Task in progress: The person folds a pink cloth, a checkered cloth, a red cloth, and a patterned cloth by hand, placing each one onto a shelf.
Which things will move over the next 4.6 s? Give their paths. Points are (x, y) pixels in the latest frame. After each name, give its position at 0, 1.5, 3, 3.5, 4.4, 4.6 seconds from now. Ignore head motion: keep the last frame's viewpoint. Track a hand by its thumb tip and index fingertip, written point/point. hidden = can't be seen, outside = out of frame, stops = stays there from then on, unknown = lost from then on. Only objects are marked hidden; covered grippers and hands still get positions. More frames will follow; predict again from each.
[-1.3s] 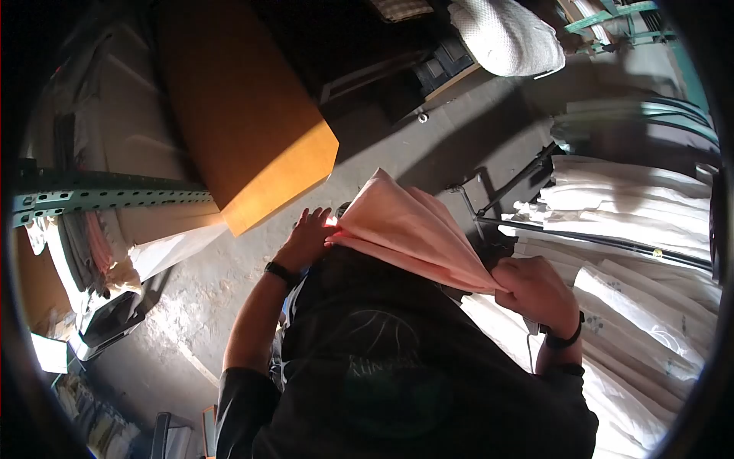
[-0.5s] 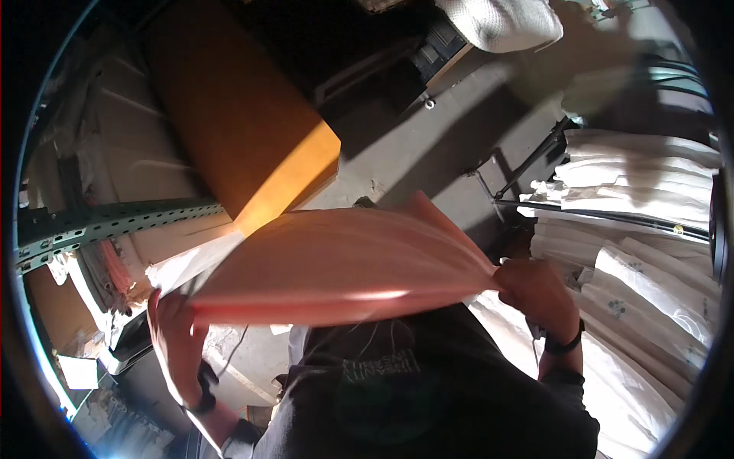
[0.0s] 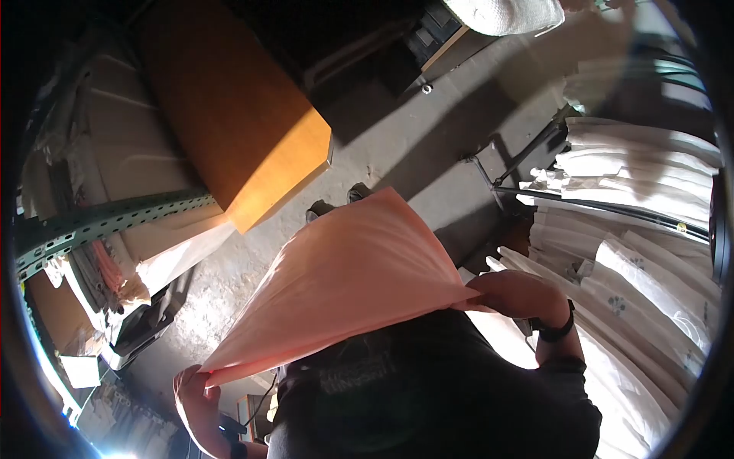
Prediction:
pink cloth: (350, 275) (346, 273) (335, 263) (330, 260) (298, 197) (279, 166)
left hand: (213, 389)/(207, 375) (229, 381)/(228, 367) (279, 346)/(277, 307) (275, 336)/(276, 322) (208, 233)/(220, 218) (190, 230)/(202, 214)
right hand: (465, 304)/(466, 299) (470, 323)/(458, 305) (479, 331)/(442, 293) (462, 263)/(457, 258) (379, 116)/(374, 122) (373, 85)/(366, 91)

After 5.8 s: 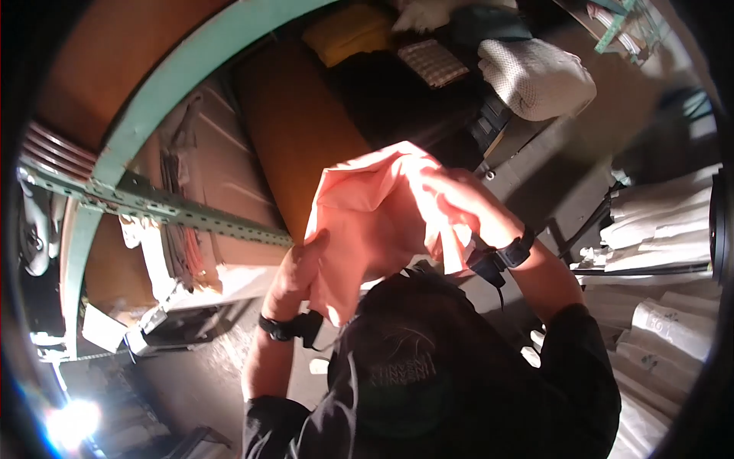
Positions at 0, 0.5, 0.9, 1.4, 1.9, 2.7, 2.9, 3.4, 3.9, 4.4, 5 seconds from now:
pink cloth: (378, 207) (347, 218) (346, 227) (348, 223) (375, 244) (384, 244) (381, 265) (389, 294) (411, 311) (399, 306) (329, 163)
left hand: (322, 229)/(341, 229) (348, 218)/(364, 225) (339, 213)/(359, 218) (357, 219)/(372, 226) (374, 274)/(379, 250) (352, 282)/(376, 250) (333, 283)/(353, 254) (385, 347)/(391, 330) (359, 368)/(382, 346) (349, 361)/(366, 341) (212, 186)/(209, 165)
right hand: (434, 175)/(422, 193) (386, 229)/(377, 211) (397, 253)/(389, 235) (378, 248)/(374, 224) (438, 225)/(415, 212) (408, 268)/(400, 262) (432, 274)/(437, 272) (469, 322)/(475, 320) (475, 346)/(465, 293) (485, 350)/(459, 326) (365, 115)/(349, 96)

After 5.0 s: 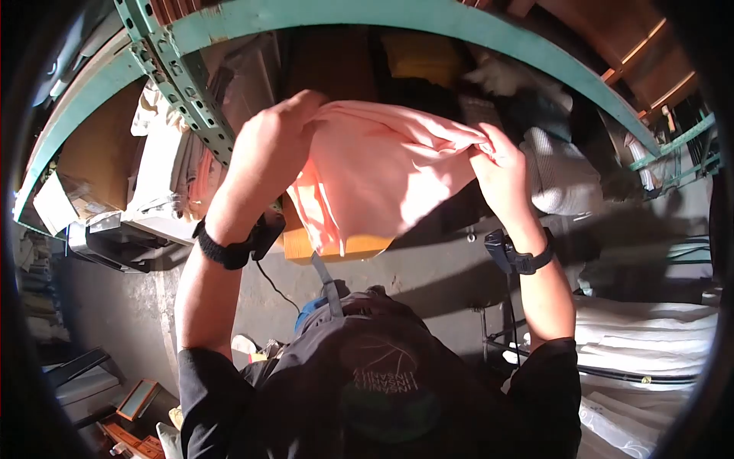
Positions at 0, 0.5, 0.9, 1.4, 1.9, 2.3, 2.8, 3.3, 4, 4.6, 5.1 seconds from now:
pink cloth: (378, 163) (340, 194) (331, 205) (327, 207) (329, 207) (338, 208) (334, 213) (336, 214) (345, 208) (355, 222) (354, 213)
left hand: (311, 123)/(320, 102) (311, 251)/(318, 241) (301, 304)/(299, 302) (311, 274)/(304, 270) (313, 254)/(302, 254) (311, 264)/(301, 262) (322, 268)/(319, 265) (305, 270)/(298, 268) (322, 261)/(325, 260) (332, 284)/(324, 292) (306, 262)/(300, 259)
right hand: (473, 151)/(470, 129) (402, 253)/(398, 244) (419, 291)/(422, 294) (432, 292)/(432, 293) (416, 220)/(414, 218) (358, 162)/(350, 155) (313, 169)/(303, 173) (317, 147)/(313, 145) (366, 181)/(373, 175) (384, 207)/(392, 206) (343, 158)/(338, 158)

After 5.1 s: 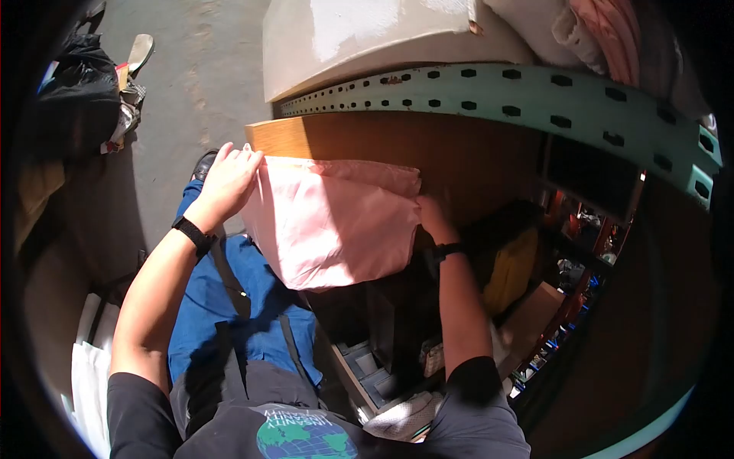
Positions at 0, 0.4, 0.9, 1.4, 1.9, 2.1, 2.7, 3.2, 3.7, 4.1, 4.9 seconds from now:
pink cloth: (333, 218) (328, 206) (322, 185) (337, 190) (335, 327) (369, 438) outside outside outside (428, 389) (334, 340)
left hand: (252, 176)/(255, 162) (249, 166)/(248, 161) (241, 162)/(245, 161) (242, 215)/(247, 211) (259, 456)/(251, 445) outside unknown
right hand: (417, 208)/(416, 198) (430, 169)/(430, 164) (421, 125)/(423, 119) (457, 236)/(462, 225) (482, 365)/(485, 363) (468, 442)/(470, 443) outside outside outside (376, 450)/(383, 451) (315, 432)/(331, 425)

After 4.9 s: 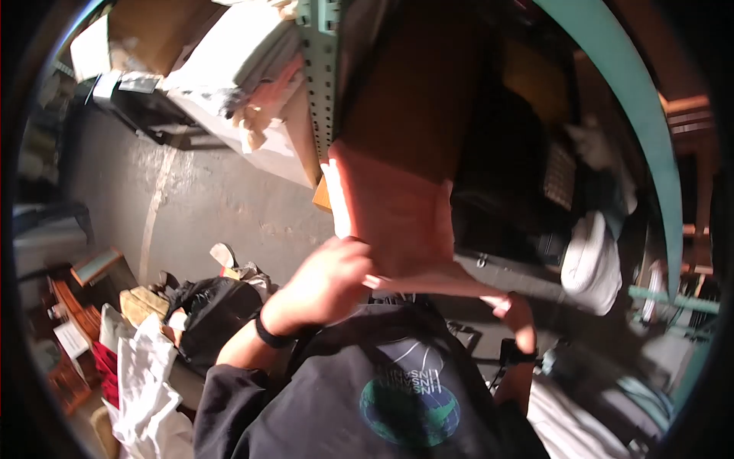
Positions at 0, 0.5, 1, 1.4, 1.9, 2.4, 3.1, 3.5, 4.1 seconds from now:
pink cloth: (392, 224) (337, 232) (424, 284) (455, 302) (438, 254) (362, 247) (338, 265) (335, 244) (400, 303)
left hand: (364, 286)/(369, 276) (405, 296)/(411, 273) (333, 261)/(335, 251) (301, 272)/(300, 252) (308, 277)/(307, 274) (382, 285)/(381, 242) (348, 288)/(362, 266) (347, 290)/(346, 280) (352, 338)/(378, 331)
right hand: (496, 311)/(503, 297) (459, 309)/(460, 301) (602, 355)/(583, 321) (638, 302)/(647, 278) (600, 203)/(590, 188) (424, 289)/(424, 255) (385, 336)/(359, 307) (432, 332)/(436, 276) (420, 281)/(419, 277)

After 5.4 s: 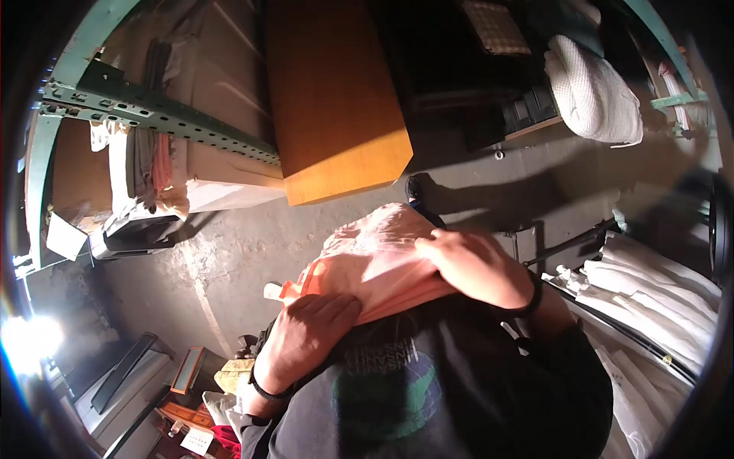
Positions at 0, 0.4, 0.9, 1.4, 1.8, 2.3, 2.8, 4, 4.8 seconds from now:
pink cloth: (378, 262) (380, 259) (365, 203) (307, 130) (339, 159) (329, 149) (342, 140) stops
left hand: (343, 325)/(357, 304) (327, 319)/(340, 298) (278, 199)/(289, 188) (212, 219)/(213, 194) (323, 235)/(331, 229) (294, 185)/(293, 177) (349, 242)/(341, 239) (312, 170)/(310, 167) (323, 187)/(323, 189)
right hand: (442, 257)/(424, 247) (465, 286)/(445, 268) (437, 176)/(432, 167) (432, 150)/(418, 126) (397, 207)/(397, 208) (390, 155)/(387, 149) (382, 116)/(392, 98) (372, 123)/(375, 120) (364, 113)/(368, 111)

